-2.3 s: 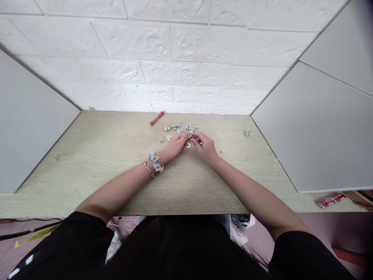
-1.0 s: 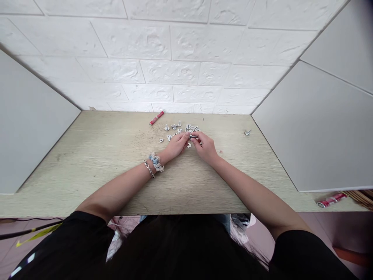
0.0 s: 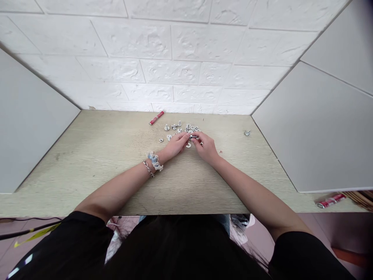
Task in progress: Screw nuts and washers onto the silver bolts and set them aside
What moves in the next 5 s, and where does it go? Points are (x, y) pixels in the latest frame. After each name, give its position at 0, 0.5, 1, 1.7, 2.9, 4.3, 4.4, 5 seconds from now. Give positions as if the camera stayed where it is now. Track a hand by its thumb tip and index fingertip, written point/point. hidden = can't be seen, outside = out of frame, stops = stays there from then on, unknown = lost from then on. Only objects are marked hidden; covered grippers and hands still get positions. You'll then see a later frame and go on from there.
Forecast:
silver bolt with washer and nut: (194, 138) (193, 137) (194, 137) hidden hidden (249, 134) stops
left hand: (192, 133)/(188, 143) (193, 133)/(188, 143) (194, 133)/(190, 145) (195, 140)/(192, 146) (196, 141)/(191, 147) (196, 146)/(187, 152) (196, 146)/(188, 152) (191, 135)/(192, 141)
right hand: (192, 139)/(189, 136) (193, 139)/(190, 136) (191, 139)/(188, 137) (231, 138)/(231, 137) (249, 137)/(248, 134) (186, 125)/(180, 126) (188, 126)/(181, 126) (195, 119)/(185, 120)

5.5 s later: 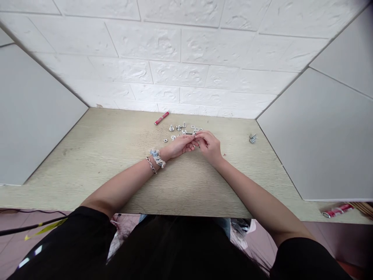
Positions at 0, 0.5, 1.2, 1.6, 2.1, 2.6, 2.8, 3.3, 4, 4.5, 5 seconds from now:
flat silver washer: hidden hidden hidden hidden hidden hidden hidden (206, 134) (198, 135) (197, 136) (196, 139)
left hand: (196, 136)/(198, 142) (187, 129)/(191, 135) (188, 130)/(192, 135) (188, 130)/(192, 135) (188, 130)/(193, 135) (189, 131)/(193, 135) (189, 131)/(194, 135) (190, 131)/(195, 136) (192, 133)/(195, 138) (196, 135)/(196, 141) (198, 135)/(197, 143)
right hand: (201, 138)/(195, 139) (196, 145)/(194, 134) (200, 143)/(199, 142) (203, 143)/(199, 142) (209, 143)/(203, 142) (209, 140)/(205, 141) (209, 140)/(206, 142) (211, 141)/(207, 139) (205, 138)/(197, 139) (201, 140)/(195, 138) (199, 140)/(195, 139)

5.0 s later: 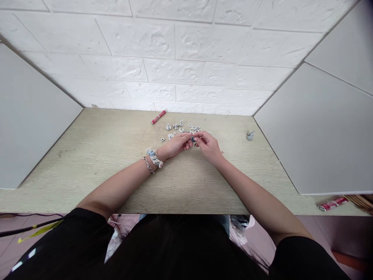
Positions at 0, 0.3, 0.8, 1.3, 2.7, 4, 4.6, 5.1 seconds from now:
small silver nut: hidden hidden hidden hidden (200, 141) (190, 137) (193, 136) (195, 135)
right hand: (195, 138)/(192, 137) (195, 136)/(194, 136) (201, 139)/(194, 137) (196, 143)/(193, 144) (199, 143)/(201, 145) (191, 144)/(185, 141) (194, 141)/(187, 138) (197, 137)/(191, 134)

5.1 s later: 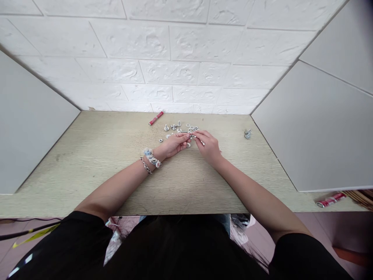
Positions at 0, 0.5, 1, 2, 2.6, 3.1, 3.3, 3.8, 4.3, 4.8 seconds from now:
right hand: (195, 137)/(189, 135) (194, 137)/(192, 136) (194, 137)/(192, 139) (194, 138)/(192, 136) (191, 139)/(202, 147) (194, 140)/(188, 134) (193, 139)/(190, 135) (198, 136)/(202, 148) (198, 138)/(190, 134) (200, 134)/(203, 147)

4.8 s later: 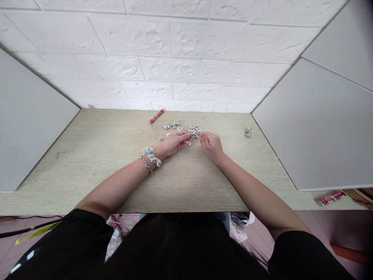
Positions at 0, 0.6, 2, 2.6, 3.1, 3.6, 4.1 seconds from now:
right hand: (200, 132)/(203, 145) (196, 137)/(191, 132) (199, 132)/(202, 143) (195, 136)/(193, 133) (193, 138)/(191, 134) stops

